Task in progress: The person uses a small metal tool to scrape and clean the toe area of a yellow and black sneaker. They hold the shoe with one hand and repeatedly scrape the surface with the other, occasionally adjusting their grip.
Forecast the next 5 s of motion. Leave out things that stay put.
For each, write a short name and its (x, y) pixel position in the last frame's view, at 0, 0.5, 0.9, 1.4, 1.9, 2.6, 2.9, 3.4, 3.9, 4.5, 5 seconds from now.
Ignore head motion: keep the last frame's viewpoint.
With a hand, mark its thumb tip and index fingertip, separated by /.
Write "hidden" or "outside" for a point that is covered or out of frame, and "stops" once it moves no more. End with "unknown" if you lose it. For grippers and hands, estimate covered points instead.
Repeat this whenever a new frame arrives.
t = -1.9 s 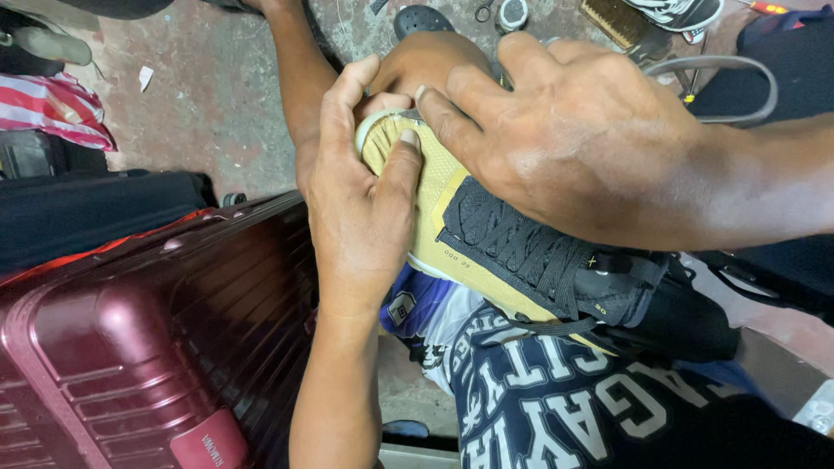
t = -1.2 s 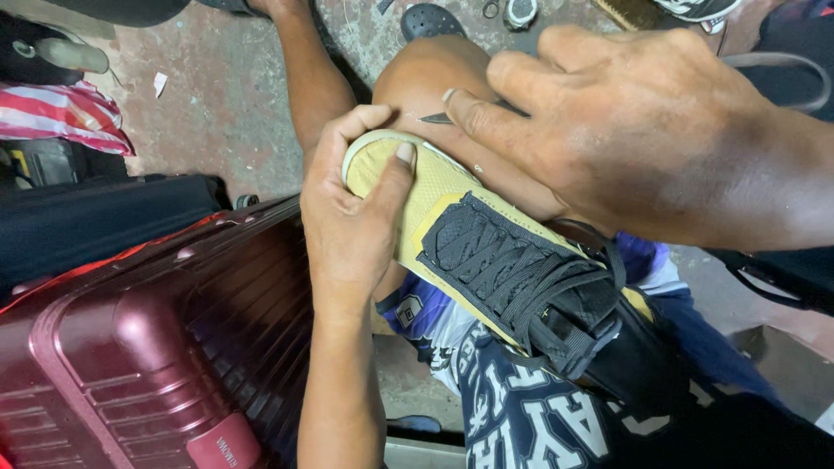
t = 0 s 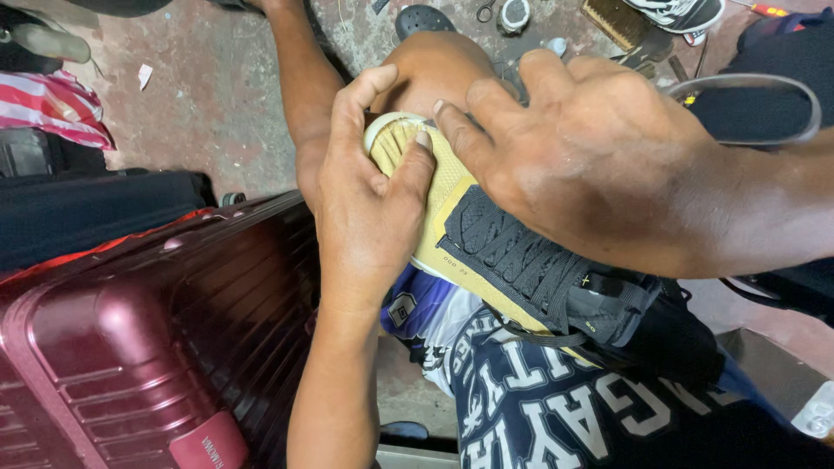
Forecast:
yellow and black sneaker: (524, 257) (525, 263) (526, 259) (525, 261) (529, 265) (525, 264) (511, 273) (511, 270) (520, 264) (518, 268) (513, 271)
metal knife with looped handle: (431, 122) (433, 123) (428, 117) (437, 122) (441, 118) (449, 113) (452, 110) (453, 148) (442, 149) (446, 150) (487, 160)
left hand: (419, 138)/(385, 69) (417, 141)/(383, 73) (418, 140)/(384, 71) (419, 137)/(388, 70) (418, 139)/(387, 73) (420, 142)/(389, 78) (423, 158)/(414, 115) (426, 168)/(397, 104) (435, 166)/(418, 103) (433, 169)/(420, 108) (435, 162)/(421, 119)
right hand: (532, 162)/(453, 93) (518, 164)/(457, 93) (521, 156)/(447, 92) (515, 163)/(458, 97) (516, 156)/(458, 90) (516, 156)/(467, 93) (529, 159)/(466, 99) (509, 191)/(464, 132) (514, 207)/(461, 143) (528, 199)/(464, 139) (522, 196)/(471, 143)

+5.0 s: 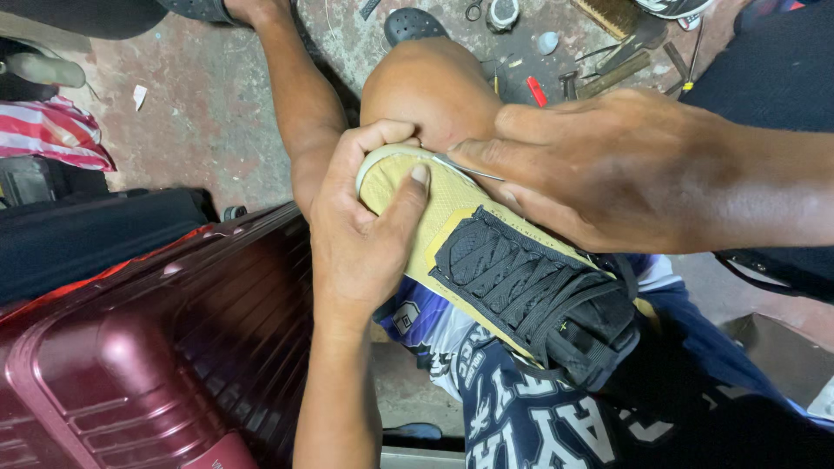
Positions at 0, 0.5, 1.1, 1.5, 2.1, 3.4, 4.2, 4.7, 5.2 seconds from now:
yellow and black sneaker: (504, 280) (505, 277) (505, 278) (502, 276) (501, 277) (492, 292) (504, 278) (505, 278) (486, 293)
metal knife with looped handle: (472, 171) (435, 160) (426, 161) (436, 160) (430, 160) (451, 162) (439, 157) (463, 142) (492, 124)
right hand: (509, 206)/(455, 154) (510, 221)/(450, 153) (515, 218)/(434, 155) (514, 208)/(450, 153) (496, 209)/(440, 158) (533, 210)/(453, 153) (520, 210)/(439, 152) (504, 191)/(439, 136) (517, 147)/(448, 78)

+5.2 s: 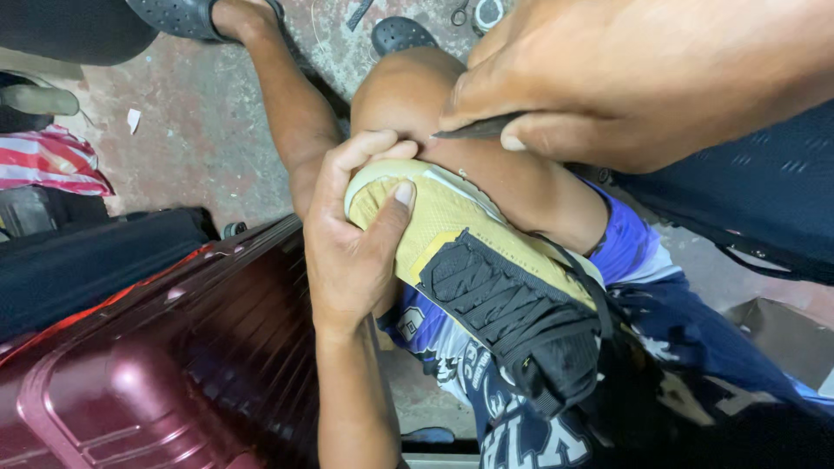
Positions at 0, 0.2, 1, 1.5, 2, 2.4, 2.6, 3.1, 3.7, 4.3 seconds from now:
yellow and black sneaker: (489, 293) (485, 289) (494, 272) (498, 272) (498, 272) (499, 271) (499, 274) (483, 278) (500, 277) (465, 285)
metal knife with looped handle: (476, 129) (462, 139) (454, 140) (461, 117) (456, 125) (458, 118) (464, 121) (484, 144) (442, 143) (424, 89)
left hand: (406, 191)/(385, 142) (405, 185)/(379, 134) (408, 155)/(399, 142) (342, 179)/(337, 174) (348, 180)/(337, 180) (315, 166)/(331, 146) (377, 175)/(321, 132) (416, 194)/(350, 130) (412, 176)/(335, 104) (384, 181)/(318, 105)
right hand: (502, 149)/(426, 88) (511, 149)/(448, 129) (489, 139)/(425, 136) (495, 124)/(432, 110) (491, 133)/(433, 114) (492, 125)/(442, 115) (496, 134)/(446, 117) (480, 163)/(456, 129) (433, 154)/(420, 134) (420, 130)/(419, 114)

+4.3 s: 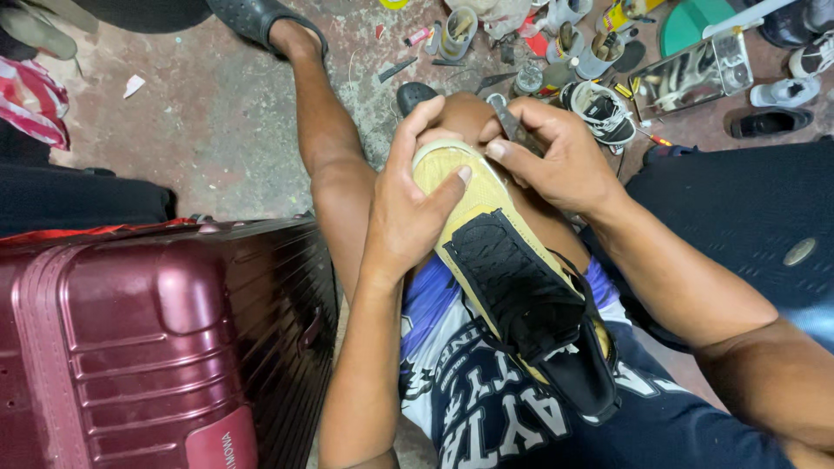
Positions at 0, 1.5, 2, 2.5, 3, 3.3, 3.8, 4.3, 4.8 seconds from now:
yellow and black sneaker: (508, 274) (520, 240) (529, 241) (518, 241) (511, 234) (514, 233) (518, 233) stops
metal knife with looped handle: (506, 120) (490, 113) (484, 113) (484, 115) (500, 143) (494, 143) (496, 143) (491, 145) (498, 141)
left hand: (467, 172)/(436, 99) (453, 144)/(428, 96) (460, 145)/(428, 85) (454, 144)/(435, 87) (445, 143)/(431, 90) (444, 142)/(431, 91) (448, 141)/(440, 93) (454, 141)/(445, 92) (455, 142)/(447, 90)
right hand: (493, 148)/(491, 138) (543, 134)/(510, 98) (541, 139)/(504, 88) (553, 139)/(491, 84) (504, 163)/(475, 121) (501, 161)/(474, 125) (506, 158)/(478, 129) (502, 159)/(474, 137) (511, 160)/(483, 130)

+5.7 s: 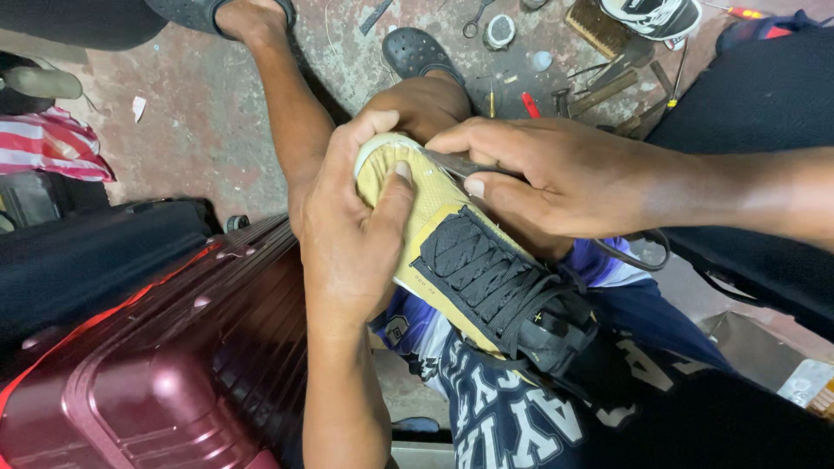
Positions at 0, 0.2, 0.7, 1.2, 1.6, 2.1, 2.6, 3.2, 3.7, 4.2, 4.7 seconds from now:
metal knife with looped handle: (459, 164) (493, 167) (420, 140) (455, 156) (416, 140) (419, 135) (421, 138) hidden hidden hidden hidden
left hand: (401, 173)/(383, 119) (403, 168)/(383, 115) (410, 174)/(379, 96) (405, 164)/(374, 93) (409, 161)/(382, 90) (412, 167)/(388, 94) (413, 164)/(391, 97) (416, 162)/(394, 95) (412, 158)/(389, 91) (413, 162)/(393, 95) (411, 163)/(389, 99)
right hand: (485, 192)/(437, 148) (485, 198)/(442, 125) (494, 174)/(426, 124) (490, 176)/(428, 135) (480, 189)/(420, 132) (482, 193)/(429, 127) (473, 193)/(436, 135) (477, 191)/(439, 137) (485, 200)/(437, 134) (479, 197)/(441, 138) (474, 197)/(436, 137)

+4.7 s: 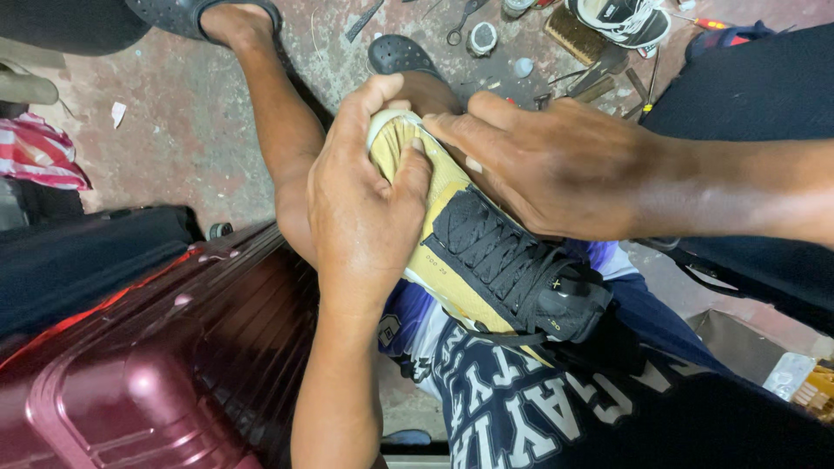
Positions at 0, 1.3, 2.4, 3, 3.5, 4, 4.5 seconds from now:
yellow and black sneaker: (487, 250) (490, 250) (478, 264) (480, 261) (477, 258) (471, 250) (463, 250)
metal knife with looped handle: hidden hidden (481, 114) (470, 120) (487, 89) (492, 103) (483, 109)
left hand: (410, 152)/(388, 87) (418, 147)/(393, 80) (418, 157)/(399, 91) (446, 150)/(422, 97) (371, 139)/(370, 140) (381, 160)/(354, 176) (287, 167)/(337, 169)
right hand: (473, 183)/(436, 122) (488, 183)/(444, 115) (501, 128)/(439, 97) (508, 130)/(451, 133) (516, 103)/(464, 97) (470, 146)/(447, 91) (478, 130)/(447, 96)

